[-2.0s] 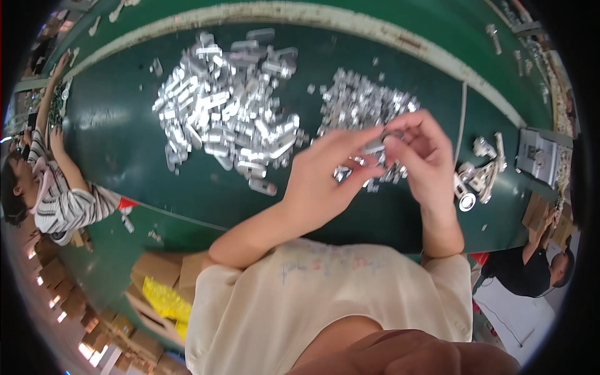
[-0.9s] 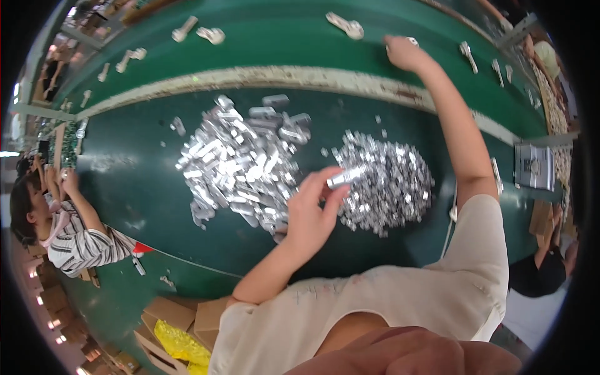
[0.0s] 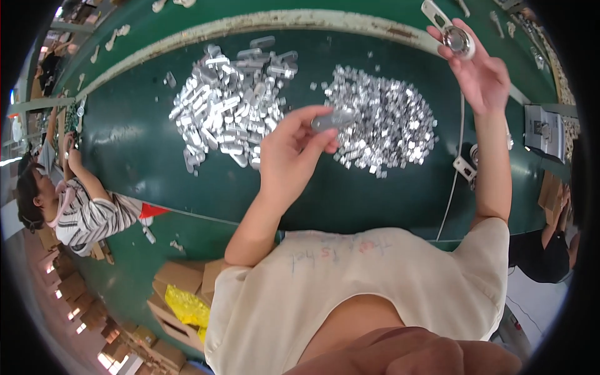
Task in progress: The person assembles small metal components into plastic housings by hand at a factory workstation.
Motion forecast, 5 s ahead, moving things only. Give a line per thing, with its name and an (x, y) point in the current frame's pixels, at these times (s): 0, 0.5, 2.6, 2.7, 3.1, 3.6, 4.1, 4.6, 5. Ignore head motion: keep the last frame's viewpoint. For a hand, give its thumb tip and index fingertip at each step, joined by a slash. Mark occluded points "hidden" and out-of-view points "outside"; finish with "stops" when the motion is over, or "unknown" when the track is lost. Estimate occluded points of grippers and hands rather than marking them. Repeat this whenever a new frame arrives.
silver oval cover plate: (333, 120) (367, 144) hidden hidden hidden hidden hidden hidden hidden
white plastic housing: (448, 30) (409, 147) hidden hidden hidden hidden hidden hidden hidden
silver oval cover plate: hidden hidden hidden hidden (307, 140) (339, 136) (349, 132) (328, 114) (325, 118)
left hand: (331, 133)/(330, 111) (362, 158)/(365, 130) (288, 183)/(290, 176) (297, 177)/(298, 171) (307, 142)/(306, 135) (334, 148)/(330, 132) (347, 144)/(342, 121) (330, 127)/(324, 107) (326, 129)/(321, 110)
right hand: (480, 45)/(449, 19) (406, 169)/(417, 132) unknown

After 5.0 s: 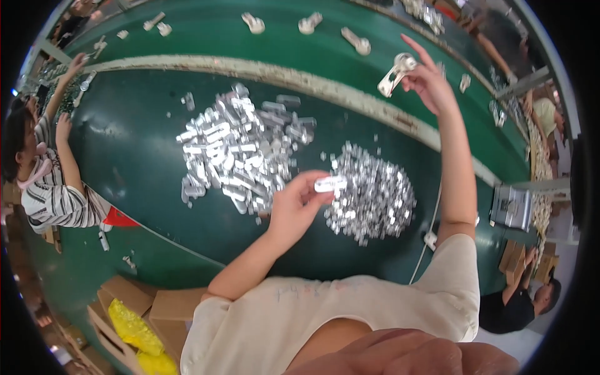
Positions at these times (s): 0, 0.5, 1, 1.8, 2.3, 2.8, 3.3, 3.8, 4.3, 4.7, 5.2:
silver oval cover plate: (330, 184) (356, 202) (367, 219) hidden hidden hidden hidden hidden hidden hidden hidden
white plastic housing: (397, 73) (396, 211) (382, 222) (376, 221) (364, 200) hidden hidden hidden hidden hidden hidden
silver oval cover plate: hidden hidden hidden hidden hidden hidden (302, 177) (346, 197) (347, 188) (362, 208) (366, 208)
small square silver button: hidden hidden hidden hidden hidden hidden hidden (378, 197) (380, 197) (380, 212) hidden
left hand: (328, 193)/(328, 175) (351, 211)/(353, 190) (358, 228)/(361, 207) (355, 215)/(358, 202) (342, 201)/(335, 187) (307, 185)/(309, 177) (301, 181)/(301, 165) (337, 206)/(337, 185) (344, 198)/(343, 179) (357, 217)/(359, 197) (362, 219)/(367, 200)
right hand: (412, 71)/(403, 47) (393, 226)/(416, 192) (377, 235)/(390, 209) (370, 233)/(383, 209) (362, 199)/(369, 180) (384, 82)/(393, 69) (333, 185)/(334, 180) (382, 199)/(375, 188) (383, 202)/(380, 189) (389, 216)/(389, 205) (380, 226)/(381, 216)

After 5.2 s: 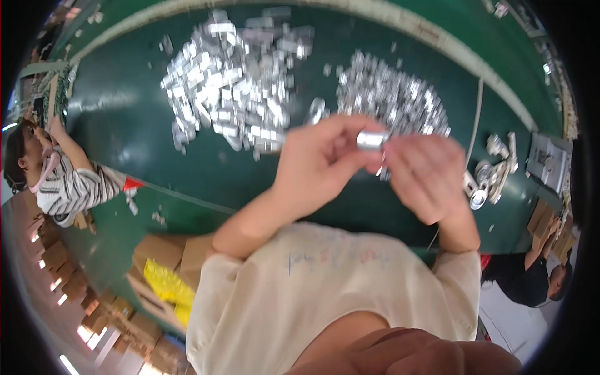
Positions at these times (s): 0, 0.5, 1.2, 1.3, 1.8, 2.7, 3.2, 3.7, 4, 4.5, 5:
silver oval cover plate: (375, 140) (356, 116) (352, 111) (361, 116) (390, 155) hidden hidden hidden hidden hidden hidden
white plastic housing: hidden outside outside (437, 45) (407, 160) (402, 159) (422, 30) hidden hidden hidden hidden
silver oval cover plate: hidden hidden hidden hidden hidden hidden hidden hidden (311, 119) (358, 129) (386, 147)
left hand: (371, 154)/(377, 128) (351, 127)/(354, 106) (345, 126)/(346, 103) (352, 130)/(354, 105) (374, 166)/(382, 133) (377, 147)/(377, 132) (344, 132)/(322, 96) (309, 135)/(310, 125) (299, 126)/(301, 117) (349, 140)/(348, 120) (379, 158)/(385, 137)
right hand: (396, 164)/(396, 151) outside (430, 22)/(422, 0) (450, 75)/(433, 39) (405, 172)/(412, 147) (397, 164)/(410, 148) (422, 65)/(422, 52) unknown

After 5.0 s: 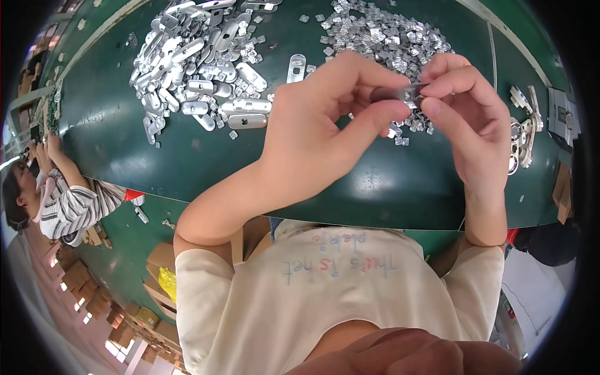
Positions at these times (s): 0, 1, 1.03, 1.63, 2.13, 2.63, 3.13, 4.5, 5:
silver oval cover plate: (398, 94) (354, 54) (356, 55) (382, 72) (361, 66) (365, 66) (363, 59) hidden hidden
white plastic housing: hidden hidden hidden hidden hidden outside outside (397, 93) outside
left hand: (392, 110)/(394, 80) (365, 74)/(357, 51) (364, 74)/(357, 51) (377, 89)/(377, 64) (359, 82)/(357, 56) (365, 81)/(361, 58) (359, 80)/(358, 50) (372, 91)/(368, 72) (302, 51)/(289, 50)
right hand: (429, 108)/(430, 93) outside outside outside outside outside outside (410, 118)/(412, 83) (400, 11)/outside

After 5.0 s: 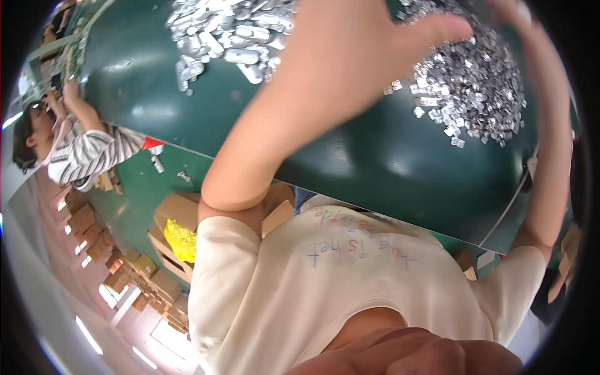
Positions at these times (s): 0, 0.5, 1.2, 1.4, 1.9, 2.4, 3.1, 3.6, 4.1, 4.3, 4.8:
silver oval cover plate: hidden hidden (391, 2) (423, 36) (454, 83) (443, 88) (391, 39) (412, 50) (431, 57) (446, 69) (465, 104)
small square silver button: hidden hidden (407, 35) (474, 61) (464, 86) hidden hidden hidden hidden hidden hidden
white plastic housing: hidden hidden hidden hidden hidden hidden hidden hidden outside (504, 82) (475, 112)
left hand: (385, 20)/(370, 15) (361, 35)/(354, 18) (386, 10)/outside (424, 52)/(423, 26) (437, 87)/(450, 65) (435, 103)/(444, 71) (397, 55)/(394, 27) (409, 66)/(407, 38) (428, 77)/(434, 45) (433, 87)/(441, 53) (442, 119)/(454, 78)

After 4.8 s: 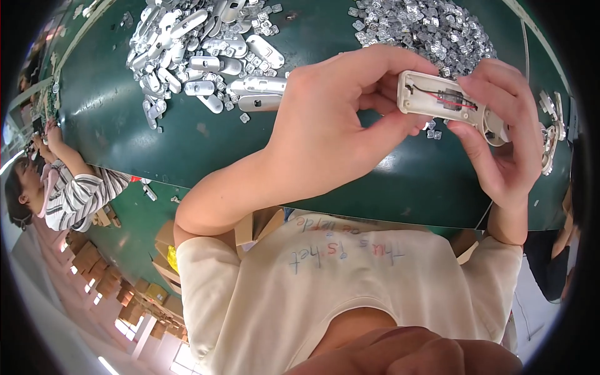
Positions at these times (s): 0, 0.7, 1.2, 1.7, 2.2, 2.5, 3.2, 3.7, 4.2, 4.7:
silver oval cover plate: hidden hidden hidden hidden hidden hidden (419, 58) (379, 25) (385, 42) (407, 72)
small square silver button: hidden hidden hidden hidden hidden hidden hidden (441, 55) (429, 66) (421, 74)
left hand: (416, 119)/(425, 71) (409, 93)/(404, 60) (374, 2)/outside (266, 82)/(270, 63) (297, 53)/(291, 40) (300, 6)/(307, 3) (387, 56)/(395, 43) (389, 54)/(388, 22) (393, 64)/(392, 16) (408, 84)/(411, 58)
right hand: (459, 127)/(470, 82) (441, 123)/(452, 91) unknown

